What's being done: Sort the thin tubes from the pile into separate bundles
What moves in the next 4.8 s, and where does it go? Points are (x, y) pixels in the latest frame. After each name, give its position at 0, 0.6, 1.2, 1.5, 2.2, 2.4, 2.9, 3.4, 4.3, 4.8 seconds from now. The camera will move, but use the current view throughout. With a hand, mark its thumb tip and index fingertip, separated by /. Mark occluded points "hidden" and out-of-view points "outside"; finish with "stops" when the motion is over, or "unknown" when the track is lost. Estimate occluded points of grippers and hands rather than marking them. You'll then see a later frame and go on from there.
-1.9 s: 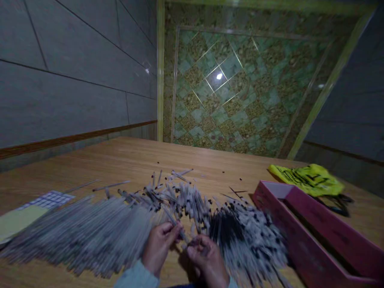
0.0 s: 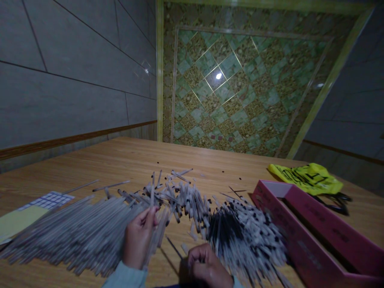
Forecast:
translucent pen tube: (152, 205) (134, 212) hidden hidden hidden hidden hidden hidden hidden hidden
thin black pen refill: (176, 250) (225, 221) hidden hidden hidden hidden hidden hidden hidden hidden
translucent pen tube: hidden hidden hidden hidden hidden hidden hidden hidden (187, 213) (181, 229)
left hand: (158, 209)/(160, 209) (132, 222)/(133, 218) (169, 224)/(173, 221) (170, 226)/(174, 225) (170, 228)/(175, 227) (171, 227)/(176, 227) (171, 227)/(176, 229) (171, 227)/(177, 227) (174, 229)/(184, 215) (185, 230)/(186, 229)
right hand: (189, 270)/(191, 274) (226, 223)/(229, 235) (232, 233)/(237, 240) (239, 215)/(242, 222) (218, 218)/(214, 219) (192, 228)/(189, 229) (187, 237)/(184, 237) (224, 192)/(224, 191) (189, 214)/(190, 225) unknown

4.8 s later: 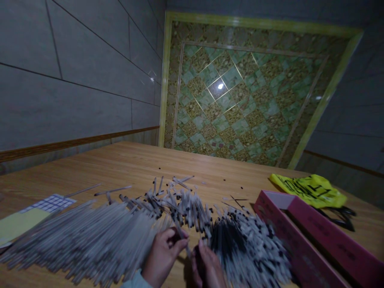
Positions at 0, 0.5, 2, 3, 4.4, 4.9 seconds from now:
left hand: (187, 240)/(188, 239) (183, 231)/(183, 233) (187, 241)/(184, 243) (187, 241)/(185, 243) (190, 241)/(184, 243) (182, 237)/(180, 239)

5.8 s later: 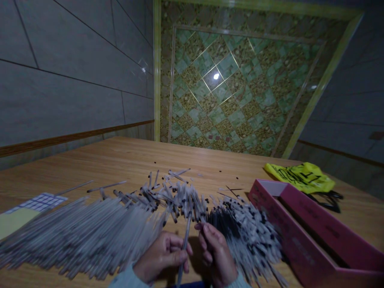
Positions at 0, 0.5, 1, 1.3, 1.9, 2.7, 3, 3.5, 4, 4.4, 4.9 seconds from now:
translucent pen tube: (185, 246) (194, 254) (191, 257) (180, 248) (175, 227) (175, 226) (174, 226) (174, 226) (174, 225) (172, 224) (167, 222)
left hand: (189, 253)/(193, 255) (193, 281)/(192, 282) (187, 273)/(184, 279) (182, 239)/(180, 262) (179, 224)/(180, 224) (178, 224)/(179, 225) (177, 224)/(179, 224) (176, 223)/(179, 225) (176, 222)/(178, 224) (173, 220)/(176, 221) (171, 217)/(173, 220)
right hand: (205, 224)/(197, 229) (206, 226)/(206, 236) (204, 232)/(204, 241) (205, 232)/(202, 232) (193, 240)/(193, 242) (189, 242)/(191, 244) (189, 241)/(190, 245) (192, 238)/(189, 249) (189, 243)/(191, 243) (191, 238)/(190, 245) (189, 253)/(190, 260)

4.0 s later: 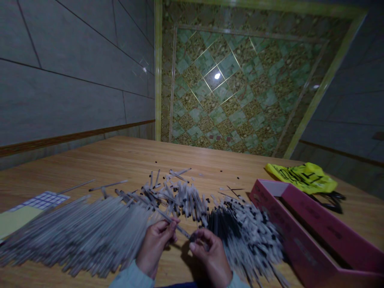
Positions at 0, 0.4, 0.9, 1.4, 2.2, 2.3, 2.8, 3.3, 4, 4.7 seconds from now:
translucent pen tube: (175, 224) (173, 223) (169, 221) (140, 207) (138, 213) hidden hidden hidden hidden hidden
thin black pen refill: hidden hidden (182, 245) (188, 233) (222, 222) hidden hidden hidden hidden hidden
left hand: (177, 221)/(179, 223) (174, 219)/(177, 220) (172, 216)/(174, 219) (141, 210)/(140, 210) (146, 215)/(148, 206) (154, 215)/(157, 207) (172, 224)/(179, 218) (172, 225)/(181, 220) (172, 227)/(181, 223) (171, 228)/(181, 210)
right hand: (190, 242)/(192, 242) (192, 237)/(191, 244) (190, 252)/(191, 258) (201, 248)/(202, 251) (223, 224)/(225, 234) (230, 222)/(231, 233) (228, 231)/(231, 238) (242, 207)/(240, 209) (197, 213)/(195, 212) (184, 220)/(185, 234)

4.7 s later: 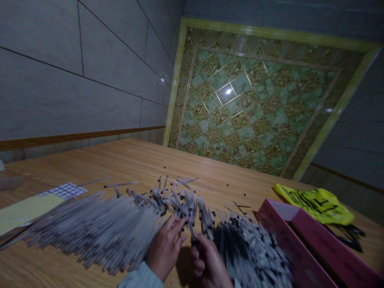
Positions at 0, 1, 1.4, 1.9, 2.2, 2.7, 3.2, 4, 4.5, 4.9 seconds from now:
translucent pen tube: (191, 230) (187, 239) (182, 235) (185, 240) (185, 244) (186, 244) (183, 240) (182, 238) (187, 248) (183, 239)
left hand: (180, 236)/(190, 219) (190, 237)/(190, 235) (190, 238)/(186, 237) (189, 234)/(186, 234) (190, 238)/(188, 237) (188, 233)/(186, 232) (189, 234)/(186, 236) (191, 236)/(187, 237) (190, 240)/(188, 239) (192, 236)/(187, 238)
right hand: (194, 230)/(193, 244) (198, 262)/(189, 278) (191, 259)/(184, 276) (199, 249)/(182, 274) (188, 266)/outside (198, 250)/(184, 276) (188, 262)/(193, 281) (189, 262)/(192, 276) (199, 268)/outside (188, 265)/(191, 278)

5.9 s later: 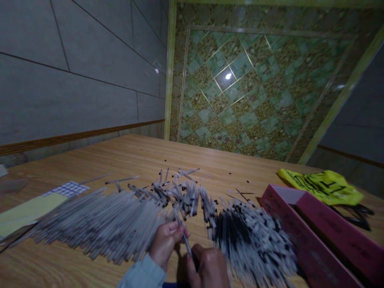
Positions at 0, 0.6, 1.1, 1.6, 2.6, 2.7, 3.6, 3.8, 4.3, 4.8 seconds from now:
translucent pen tube: (183, 233) (185, 230) (187, 225) (183, 229) (190, 219) (189, 220) (183, 222) stops
left hand: (190, 224)/(188, 233) (192, 228)/(191, 234) (191, 224)/(193, 226) (187, 219)/(186, 229) (190, 225)/(191, 216) (191, 224)/(193, 215) (191, 222)/(190, 226) stops
right hand: (188, 255)/(191, 266) (186, 249)/(187, 269) (196, 244)/(194, 263) (190, 249)/(196, 261) (209, 229)/(203, 245) (206, 231)/(201, 244) (197, 240)/(196, 249) (198, 238)/(195, 250) (194, 243)/(195, 247) (196, 240)/(195, 248)

